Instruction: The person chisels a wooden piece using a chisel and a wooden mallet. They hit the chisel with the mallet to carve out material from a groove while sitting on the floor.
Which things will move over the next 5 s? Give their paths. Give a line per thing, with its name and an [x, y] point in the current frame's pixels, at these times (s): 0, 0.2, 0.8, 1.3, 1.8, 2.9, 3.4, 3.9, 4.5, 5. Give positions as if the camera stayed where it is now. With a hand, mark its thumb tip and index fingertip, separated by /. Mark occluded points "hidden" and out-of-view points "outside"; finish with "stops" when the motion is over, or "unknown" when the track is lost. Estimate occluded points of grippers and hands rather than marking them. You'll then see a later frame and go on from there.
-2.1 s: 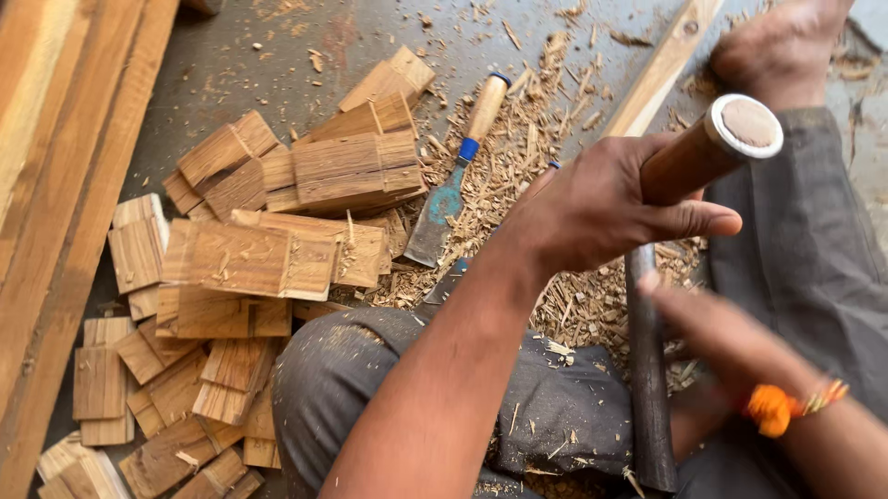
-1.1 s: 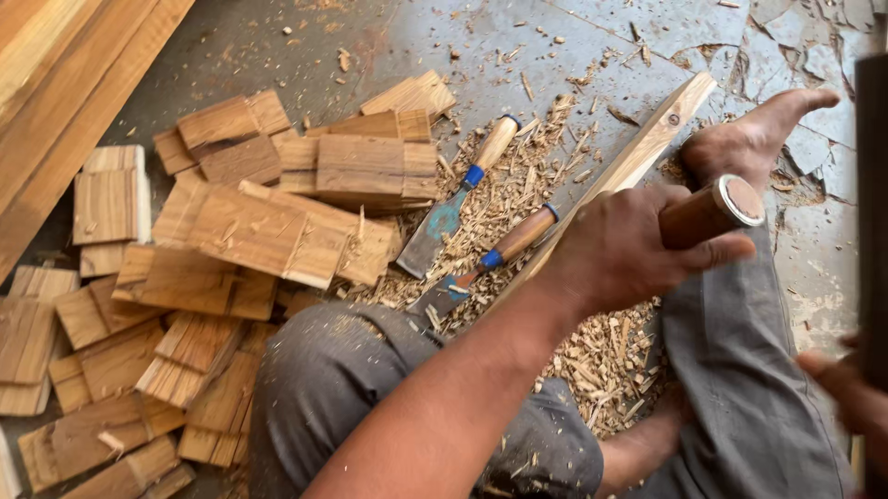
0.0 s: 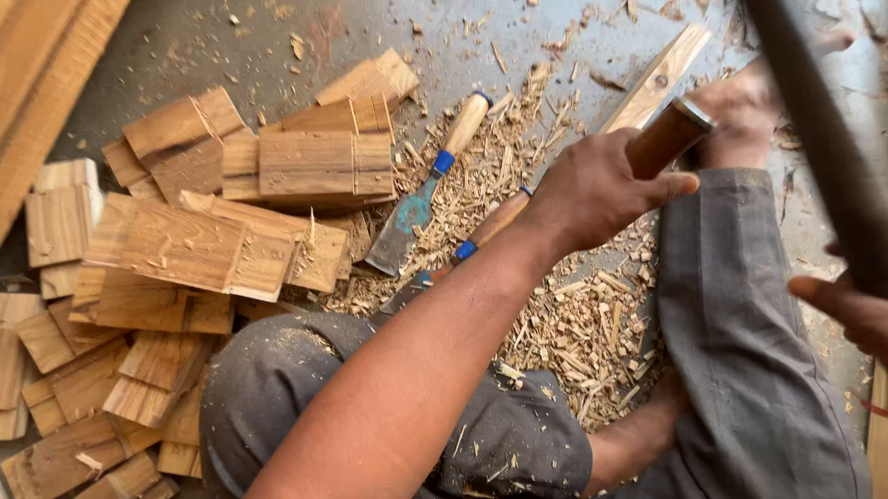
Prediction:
narrow chisel with dark brown handle and steel ring: [641, 158] [644, 147] [637, 134] [644, 156] [635, 152] [604, 185] [675, 208] [645, 157] [668, 167] [663, 190]
dark cylindrical rod mallet: [826, 146] [867, 414] [762, 241] [840, 241] [773, 216] [678, 343] [678, 345] [676, 333] stops
left hand: [701, 182]/[655, 167] [693, 169]/[651, 163] [668, 152]/[632, 153] [694, 165]/[652, 158] [681, 176]/[625, 169] [720, 192]/[662, 195] [722, 241]/[688, 210] [688, 183]/[650, 172] [757, 189]/[707, 183] [748, 214]/[700, 204]
right hand: [766, 286]/[815, 270] [768, 280]/[820, 261] [722, 317]/[749, 302] [753, 288]/[773, 271] [742, 318]/[766, 293] [640, 339]/[646, 349] [638, 332]/[645, 342] [633, 325]/[639, 338] [628, 330]/[644, 346] [633, 326]/[638, 341]

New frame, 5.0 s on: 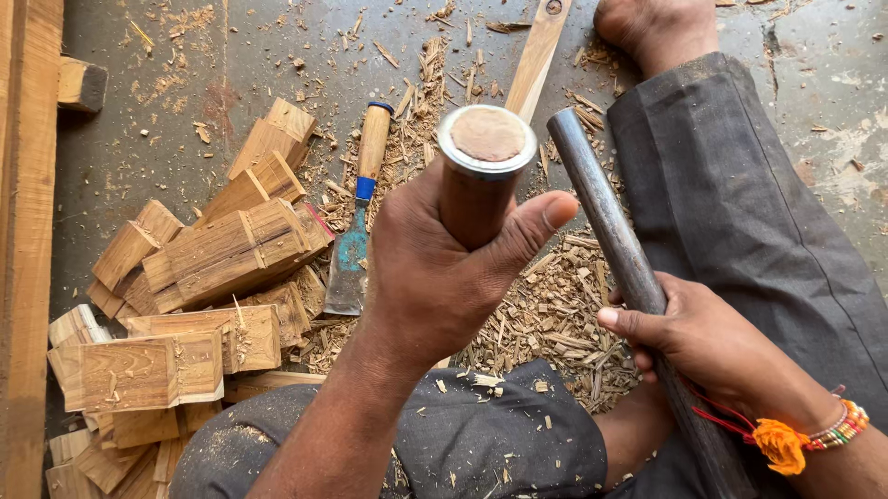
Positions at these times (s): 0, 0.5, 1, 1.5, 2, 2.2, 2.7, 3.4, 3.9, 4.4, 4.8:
narrow chisel with dark brown handle and steel ring: [472, 215] [453, 264] [476, 290] [553, 347] [474, 406] [471, 436] [452, 415] [357, 423] [389, 321] [499, 132] [455, 218]
dark cylindrical rod mallet: [645, 305] [649, 294] [656, 290] outside outside [849, 421] [839, 497] [600, 282] [614, 310] [647, 277] [622, 295]
left hand: [564, 213]/[529, 208] [549, 249]/[508, 265] [570, 272]/[532, 273] [604, 344]/[583, 313] [564, 370]/[531, 364] [553, 389]/[526, 370] [539, 377]/[511, 365] [477, 375]/[449, 370] [494, 325]/[469, 313] [553, 151]/[526, 151] [548, 127]/[517, 141]
right hand: [594, 312]/[613, 321] [600, 310]/[612, 311] [604, 312]/[613, 306] [830, 318]/[845, 301] [774, 338]/[807, 315] [714, 398]/[752, 371] [706, 401]/[768, 390] [651, 373]/[683, 357] [582, 359]/[613, 363] [614, 343]/[633, 337] [583, 324]/[606, 330]

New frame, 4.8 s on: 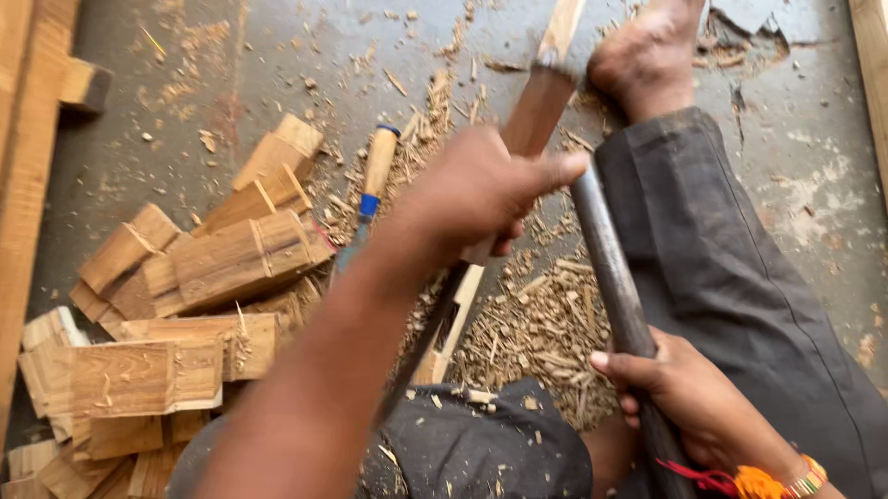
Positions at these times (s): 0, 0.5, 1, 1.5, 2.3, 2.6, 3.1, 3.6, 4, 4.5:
narrow chisel with dark brown handle and steel ring: [479, 249] [450, 189] [417, 199] [402, 199] stops
dark cylindrical rod mallet: [627, 326] [634, 323] [630, 324] [641, 340] [681, 358] [701, 361] [702, 371] [719, 364] [704, 358] [707, 361]
long pale wooden rail with mortises: [465, 284] [465, 284] [465, 284] [465, 284] [594, 133] [638, 103] [620, 101] [609, 84] [581, 85] [577, 96]
left hand: [567, 163]/[534, 174] [471, 204]/[416, 161] [435, 258]/[400, 203] [442, 260]/[389, 244] [468, 124]/[446, 109] [469, 278]/[420, 244] [463, 284]/[409, 254] [449, 287]/[400, 249] [431, 308]/[396, 289] [433, 244]/[421, 253]
right hand: [590, 354]/[611, 360] [595, 338]/[610, 341] [591, 334]/[603, 335] [601, 338]/[611, 335] [656, 345]/[650, 343] [679, 341]/[672, 342] [677, 353]/[671, 358] [694, 346]/[681, 347] [679, 340]/[668, 343] [683, 340]/[670, 338]

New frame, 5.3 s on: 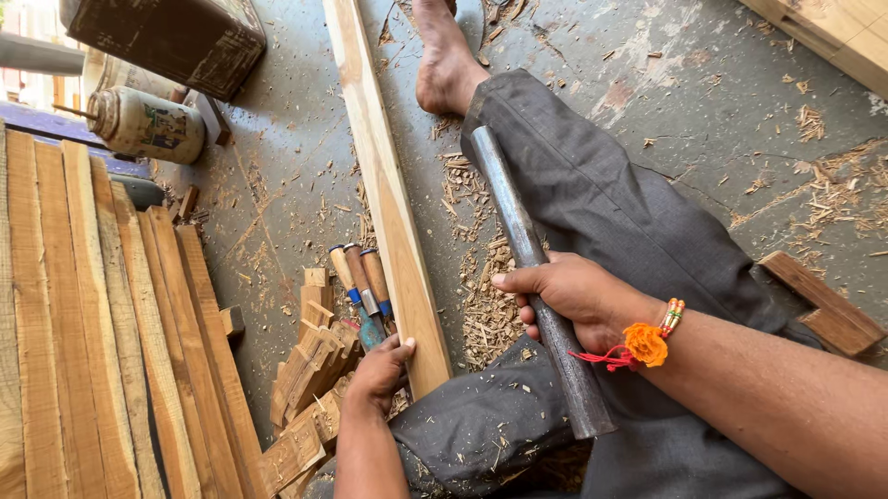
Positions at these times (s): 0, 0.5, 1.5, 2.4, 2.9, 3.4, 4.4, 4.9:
dark cylindrical rod mallet: [538, 277] [541, 276] [546, 258] [520, 215] [490, 220] [481, 233] stops
long pale wooden rail with mortises: [386, 187] [390, 195] [400, 280] stops
wooden marking gauge: [824, 305] [824, 305] [824, 305] hidden hidden hidden [469, 352] [470, 354]
left hand: [414, 342]/[419, 334] [418, 343]/[396, 345] [446, 370]/[441, 369] [544, 408]/[508, 379] [522, 385]/[507, 370] [397, 353]/[404, 344] [399, 363]/[409, 358] [424, 371]/[424, 369]
right hand: [496, 279]/[508, 283] [498, 280]/[512, 279] [517, 280]/[533, 267] [524, 246]/[539, 202] [503, 247]/[508, 207] [804, 229]/[829, 203] [446, 380]/[442, 354] [457, 374]/[438, 362]

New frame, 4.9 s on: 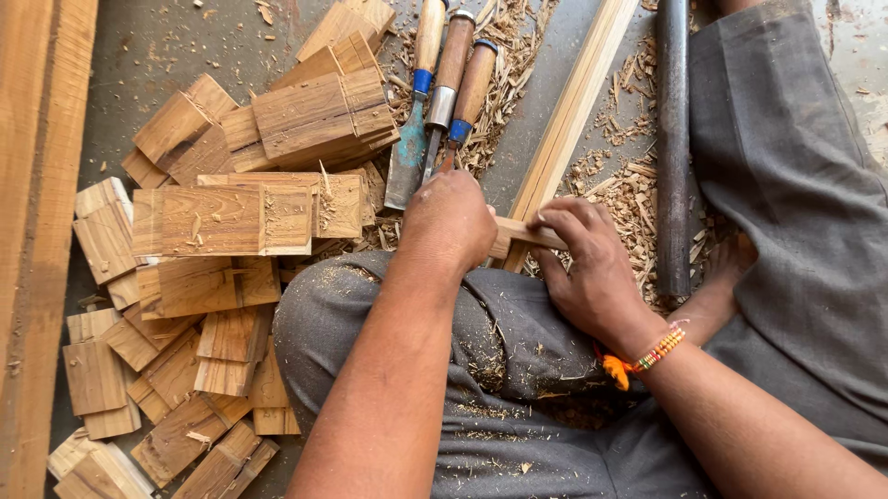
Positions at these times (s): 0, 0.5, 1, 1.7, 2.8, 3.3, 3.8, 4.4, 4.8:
wooden marking gauge: [513, 233] [508, 232] [508, 235] [510, 237] [516, 236] [517, 234] [513, 230] [528, 225] [528, 208]
left hand: [485, 218]/[469, 213] [492, 207]/[458, 205] [498, 218]/[464, 218] [501, 229]/[474, 229] [507, 226]/[473, 220] [507, 223]/[474, 216] [508, 219]/[471, 216] [515, 209]/[481, 206] [512, 198]/[481, 197]
right hand: [535, 250]/[536, 225] [528, 255]/[533, 236] [527, 259]/[531, 224] [523, 261]/[528, 233] [534, 251]/[537, 227] [533, 252]/[540, 227] [525, 249]/[535, 226] [536, 246]/[545, 220] [533, 231]/[543, 210]

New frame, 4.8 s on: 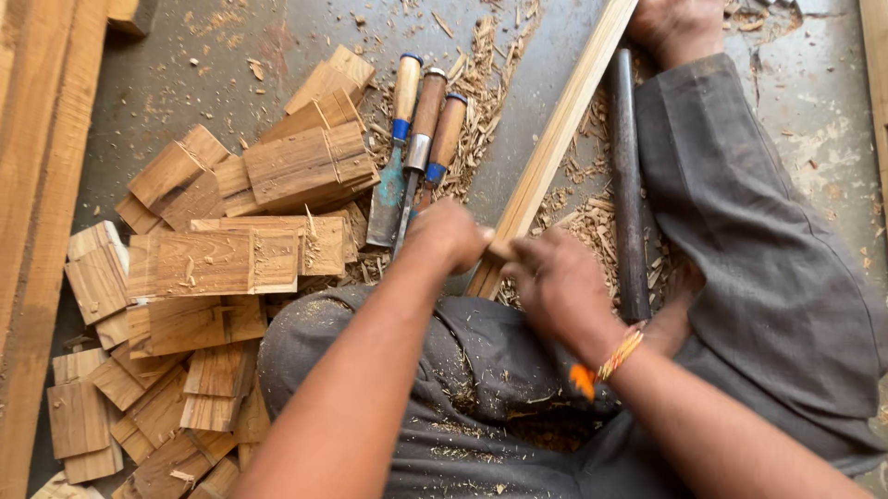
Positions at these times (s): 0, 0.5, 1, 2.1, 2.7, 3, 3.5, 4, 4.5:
wooden marking gauge: [499, 249] [505, 234] [853, 114] hidden [862, 270] stops
wide chisel with tan handle and blue collar: [434, 173] [434, 173] [434, 173] [466, 135] [504, 126] [548, 198] [570, 219] [570, 225] [613, 200]
left hand: [487, 241]/[459, 241] [496, 221]/[475, 221] [429, 110]/[424, 128] [447, 122]/[434, 134] [419, 42]/[466, 51] [457, 134]/[456, 109] [495, 155]/[482, 158] [515, 162]/[504, 166] [559, 162]/[526, 101]
right hand: [504, 270]/[513, 252] [509, 254]/[520, 233] [799, 139]/[806, 138] [658, 281]/[674, 252] [651, 290]/[669, 269] [639, 291]/[666, 274] [620, 282]/[664, 258] [615, 284]/[661, 258] [613, 286]/[658, 261]

